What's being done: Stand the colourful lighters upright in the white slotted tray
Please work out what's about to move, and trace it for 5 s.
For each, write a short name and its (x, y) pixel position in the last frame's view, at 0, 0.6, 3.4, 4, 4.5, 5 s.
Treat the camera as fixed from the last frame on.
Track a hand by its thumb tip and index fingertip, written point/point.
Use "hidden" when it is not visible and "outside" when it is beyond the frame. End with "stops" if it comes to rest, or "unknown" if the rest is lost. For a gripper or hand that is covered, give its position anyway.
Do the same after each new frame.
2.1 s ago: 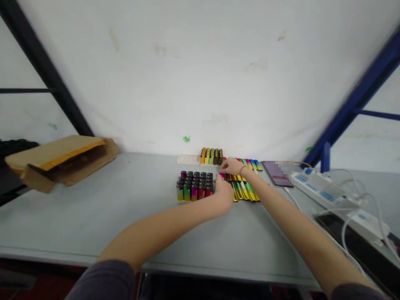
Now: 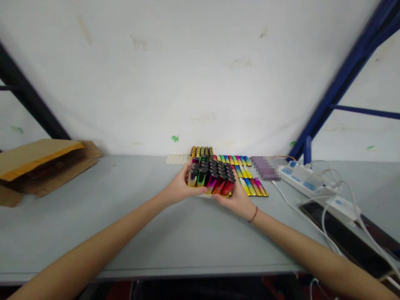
white slotted tray: (209, 192) (240, 177) (250, 157) (209, 184) (216, 166) (150, 158)
batch of colourful lighters: (211, 177) (243, 164) hidden hidden hidden hidden
left hand: (208, 190)/(201, 165) (239, 180)/(235, 157) (215, 178)/(217, 175) (212, 173)/(214, 172) (202, 164)/(203, 165) (138, 157)/(137, 161)
right hand: (213, 196)/(223, 165) (238, 178)/(241, 166) (265, 150)/(249, 163) (226, 187)/(220, 178) (233, 179)/(230, 166) (209, 209)/(211, 212)

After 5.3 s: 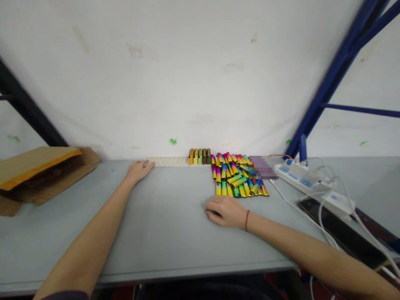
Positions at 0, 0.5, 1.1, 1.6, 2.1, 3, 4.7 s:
white slotted tray: (155, 162) (154, 163) (154, 163) (154, 163) (154, 163) hidden (189, 182)
left hand: (153, 163)/(148, 162) (204, 190)/(204, 188) (209, 199)/(211, 198) (208, 199)/(210, 198) (188, 178)/(189, 176) unknown
right hand: (208, 212)/(210, 214) (211, 215)/(217, 215) (217, 209)/(225, 215) (217, 210)/(224, 215) (218, 200)/(225, 206) (222, 191)/(220, 190) (223, 187)/(223, 189)

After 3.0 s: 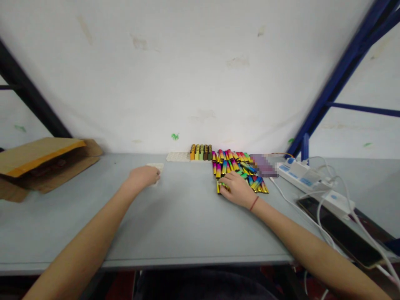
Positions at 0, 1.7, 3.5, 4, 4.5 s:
white slotted tray: hidden (189, 176) (197, 179) stops
purple and gold lighter: (223, 186) (220, 185) hidden (233, 173) (193, 166)

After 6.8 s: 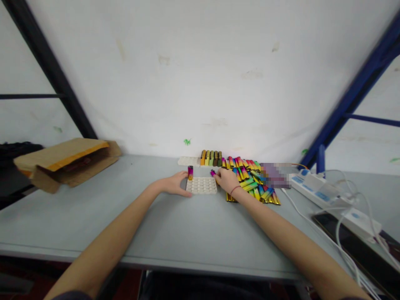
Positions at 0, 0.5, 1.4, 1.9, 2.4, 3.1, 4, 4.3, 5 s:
white slotted tray: (202, 185) (196, 184) (192, 186) stops
purple and gold lighter: (190, 172) (185, 172) (182, 172) stops
purple and gold lighter: (213, 173) (213, 174) (200, 174) (205, 183) (206, 183) (206, 184) (206, 184) (206, 188) (210, 186)
left hand: (191, 196)/(193, 177) (185, 195)/(187, 177) (203, 171)/(202, 168) (209, 181)/(208, 177) (211, 183)/(211, 180) (211, 182)/(211, 179) (209, 183)/(211, 175) (210, 186)/(213, 179) (212, 190)/(212, 180)
right hand: (215, 175)/(218, 179) (212, 176)/(216, 180) (212, 166)/(212, 171) (212, 169)/(209, 169) (211, 176)/(209, 174) (211, 175)/(210, 173) (211, 171)/(212, 173) (215, 172)/(210, 171) (214, 177)/(214, 177)

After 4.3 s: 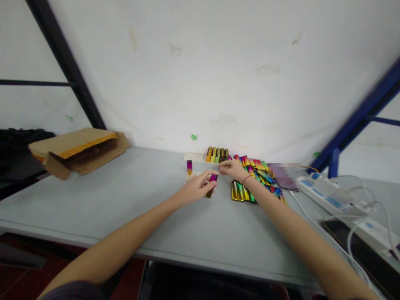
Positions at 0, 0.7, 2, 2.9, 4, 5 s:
purple and gold lighter: (211, 185) (216, 182) (216, 185) (217, 186) (217, 185) (250, 177)
left hand: (216, 183)/(219, 176) (217, 187)/(217, 177) (219, 187)/(220, 177) (219, 188)/(219, 179) (221, 184)/(221, 176) (193, 146)/(193, 149)
right hand: (221, 169)/(216, 168) (221, 174)/(221, 174) (221, 180)/(218, 176) (222, 182)/(220, 180) (222, 180)/(222, 177) (253, 166)/(250, 179)

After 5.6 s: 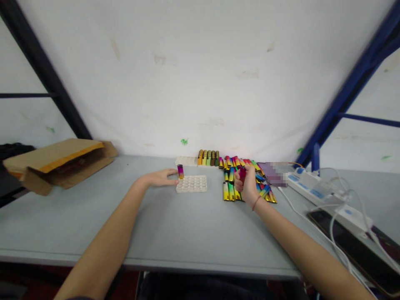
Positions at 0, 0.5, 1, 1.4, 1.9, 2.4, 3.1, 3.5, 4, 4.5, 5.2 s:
white slotted tray: (192, 183) (201, 184) (207, 184) (204, 186) (202, 186) (205, 185) (206, 184) (206, 185) (216, 188) (216, 187) (217, 191)
purple and gold lighter: (181, 172) (190, 172) (194, 173) (195, 171) (195, 171) (195, 171) (195, 171) (195, 171) (204, 173) stops
purple and gold lighter: (242, 175) (242, 175) (218, 173) (200, 172) (197, 177) (194, 176) (194, 176) (194, 176) (203, 178) stops
green and gold lighter: hidden hidden hidden hidden hidden (227, 190) (223, 188) (227, 176) (234, 173) (241, 178) (239, 180)
left hand: (181, 183)/(181, 174) (192, 194)/(191, 174) (197, 198)/(196, 175) (195, 196)/(195, 179) (195, 197)/(194, 179) (191, 194)/(192, 176) (197, 195)/(194, 174) (197, 195)/(195, 174) (207, 199)/(204, 178) (207, 199)/(204, 179) (206, 202)/(204, 180)

